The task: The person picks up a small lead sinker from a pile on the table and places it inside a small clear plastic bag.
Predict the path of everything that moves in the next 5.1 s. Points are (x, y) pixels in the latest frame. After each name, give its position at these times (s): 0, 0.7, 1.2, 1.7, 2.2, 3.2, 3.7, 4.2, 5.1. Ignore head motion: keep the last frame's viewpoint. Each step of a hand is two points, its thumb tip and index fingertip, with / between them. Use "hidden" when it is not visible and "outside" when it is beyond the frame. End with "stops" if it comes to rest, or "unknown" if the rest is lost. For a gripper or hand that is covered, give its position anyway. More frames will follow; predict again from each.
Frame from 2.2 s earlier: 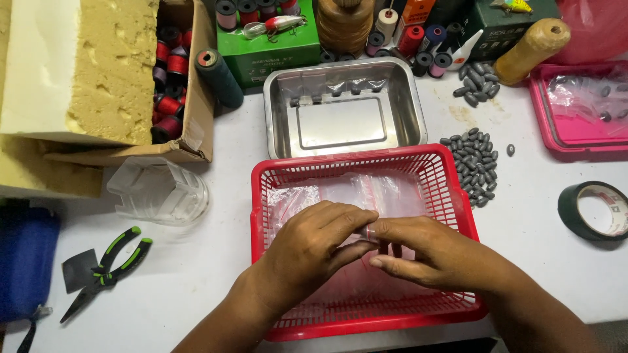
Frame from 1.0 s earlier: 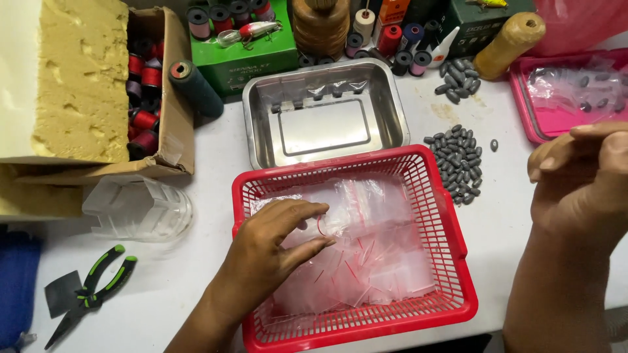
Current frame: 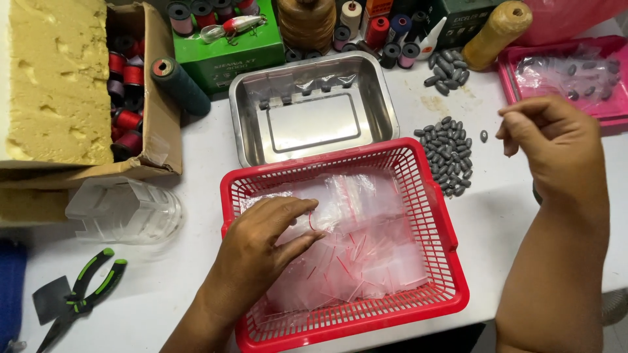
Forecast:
small oval lead sinker: hidden hidden hidden hidden hidden hidden (445, 114) (424, 120) (395, 159)
right hand: (506, 118)/(503, 113) (470, 181)/(464, 176) (462, 199)/(467, 188) (455, 197)/(456, 185) (455, 195)/(453, 182) (444, 128)/(434, 125) (443, 121)/(440, 118) (430, 129)/(416, 113) (399, 165)/(394, 155)

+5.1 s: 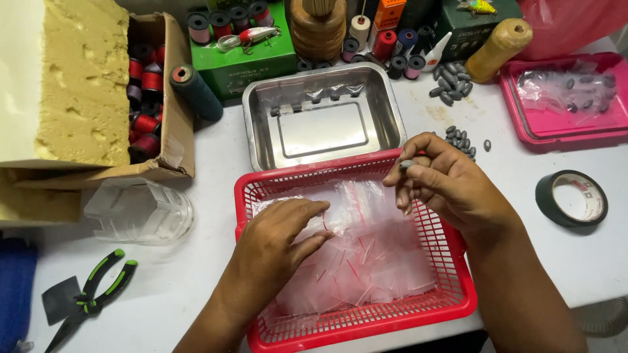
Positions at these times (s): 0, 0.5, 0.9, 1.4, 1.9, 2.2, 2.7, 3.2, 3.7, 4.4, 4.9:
small clear zip bag: (316, 222) (315, 221) (316, 221) (336, 213) (351, 220) (353, 220) (352, 217) (353, 214) (358, 203) (356, 214) (359, 210)
small oval lead sinker: (407, 165) (394, 166) (388, 171) (384, 191) (364, 226) (351, 221) (347, 220) (352, 218) (361, 212) (349, 222) (347, 218)
left hand: (329, 236)/(325, 207) (331, 234)/(326, 207) (331, 234)/(326, 207) (353, 229)/(349, 193) (365, 236)/(360, 201) (366, 230)/(359, 199) (363, 230)/(359, 199) (368, 235)/(360, 196) (366, 235)/(363, 187) (363, 235)/(365, 198) (357, 230)/(362, 194)
right hand: (412, 170)/(406, 161) (402, 169)/(380, 162) (394, 181)/(382, 167) (393, 195)/(382, 187) (372, 230)/(364, 223) (375, 223)/(357, 221) (364, 228)/(358, 227) (371, 221)/(361, 217) (380, 211)/(370, 207) (372, 224)/(357, 218) (378, 220)/(366, 215)

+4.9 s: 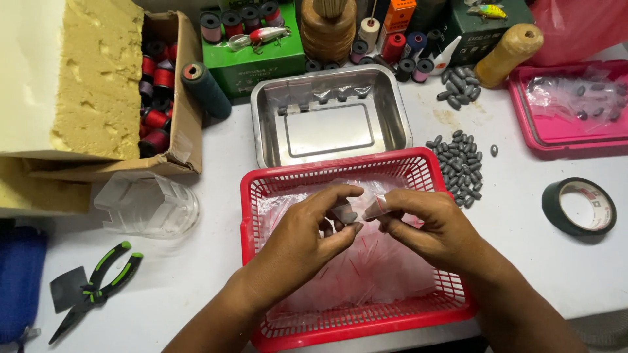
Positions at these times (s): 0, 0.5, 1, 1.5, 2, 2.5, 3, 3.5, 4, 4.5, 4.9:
small clear zip bag: (361, 210) (365, 202) (364, 216) (365, 211) (367, 208) (370, 208) (367, 216) (360, 220) (351, 207) (370, 207) (371, 200)
small oval lead sinker: (348, 218) (358, 211) (349, 222) (349, 217) (354, 212) (352, 205) (346, 211) (347, 226) (355, 218) (363, 218) (365, 218)
left hand: (358, 230)/(365, 195) (353, 222)/(359, 215) (363, 232)/(357, 221) (349, 228)/(348, 226) (354, 223)/(350, 214) (347, 212)/(358, 206) (358, 219)/(364, 212) (359, 232)/(354, 232) (356, 221)/(355, 219) (363, 220)/(365, 213) (361, 218)/(363, 211)
right hand: (380, 221)/(368, 216) (384, 214)/(372, 205) (378, 230)/(365, 220) (381, 223)/(371, 217) (380, 225)/(367, 216) (379, 226)/(361, 213) (379, 229)/(355, 219) (382, 228)/(368, 227) (394, 219)/(382, 190) (375, 219)/(366, 217) (374, 223)/(368, 228)

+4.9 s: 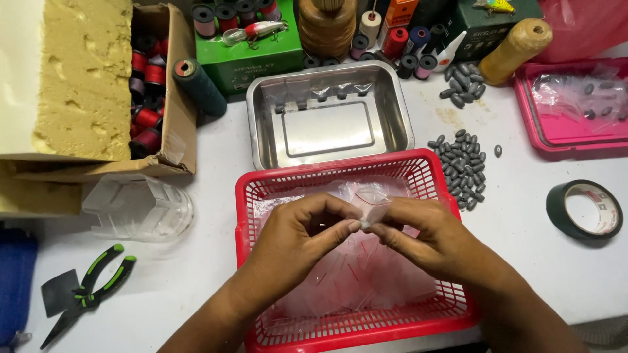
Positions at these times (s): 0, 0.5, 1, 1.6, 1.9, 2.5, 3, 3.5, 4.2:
small clear zip bag: (371, 207) (369, 212) (370, 216) (378, 213) (372, 205) (366, 218) (378, 229) (369, 231) (370, 236)
left hand: (361, 227)/(363, 219) (365, 236)/(368, 224) (365, 230)/(369, 223) (364, 226)/(365, 227) (356, 216)/(359, 216) (357, 222)/(361, 212) (363, 242)/(369, 232) (350, 232)/(360, 215) (355, 237)/(362, 224)
right hand: (374, 231)/(368, 236) (371, 236)/(361, 233) (370, 232)/(364, 229) (380, 220)/(370, 223) (370, 224)/(367, 220) (367, 220)/(364, 221) (375, 227)/(368, 231) (372, 226)/(362, 221) (369, 236)/(365, 231)

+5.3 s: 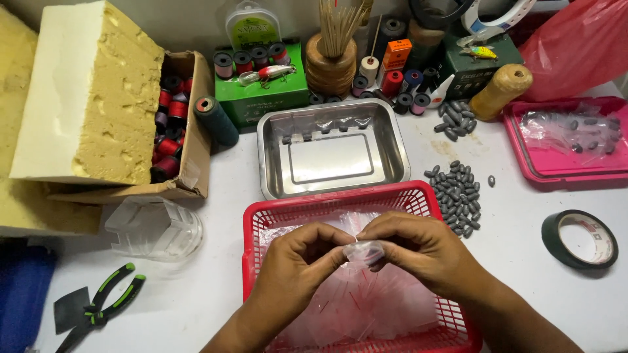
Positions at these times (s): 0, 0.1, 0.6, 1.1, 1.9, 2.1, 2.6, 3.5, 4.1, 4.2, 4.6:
small clear zip bag: (363, 252) (357, 243) (357, 242) (362, 256) (360, 242) (359, 242) (357, 239) (357, 238) (357, 241) (356, 242) (349, 240)
right hand: (373, 247)/(358, 241) (379, 241)/(362, 231) (365, 265)/(350, 238) (363, 255)/(352, 243) (375, 246)/(365, 241) (373, 248)/(364, 242) (368, 251)/(357, 241) (370, 242)/(357, 244) (353, 252)/(350, 250) (352, 250)/(350, 250) (357, 249)/(356, 251)

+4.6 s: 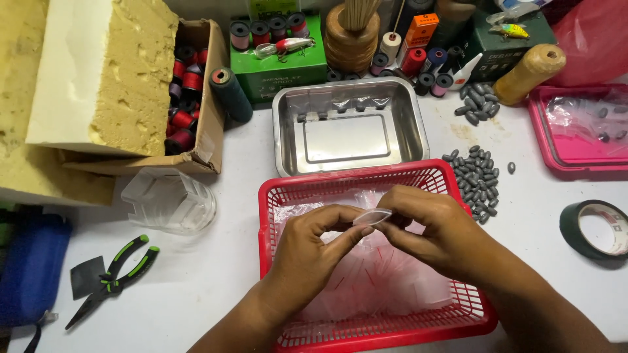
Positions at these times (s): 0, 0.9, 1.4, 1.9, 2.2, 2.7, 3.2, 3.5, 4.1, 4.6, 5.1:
right hand: (378, 228)/(378, 230) (375, 230)/(373, 229) (379, 231)/(374, 228) (379, 228)/(378, 231) (381, 227)/(375, 226) (390, 223)/(376, 216) (386, 224)/(377, 219) (390, 221)/(379, 214) (391, 223)/(378, 215) (387, 227)/(375, 218) (390, 221)/(378, 215)

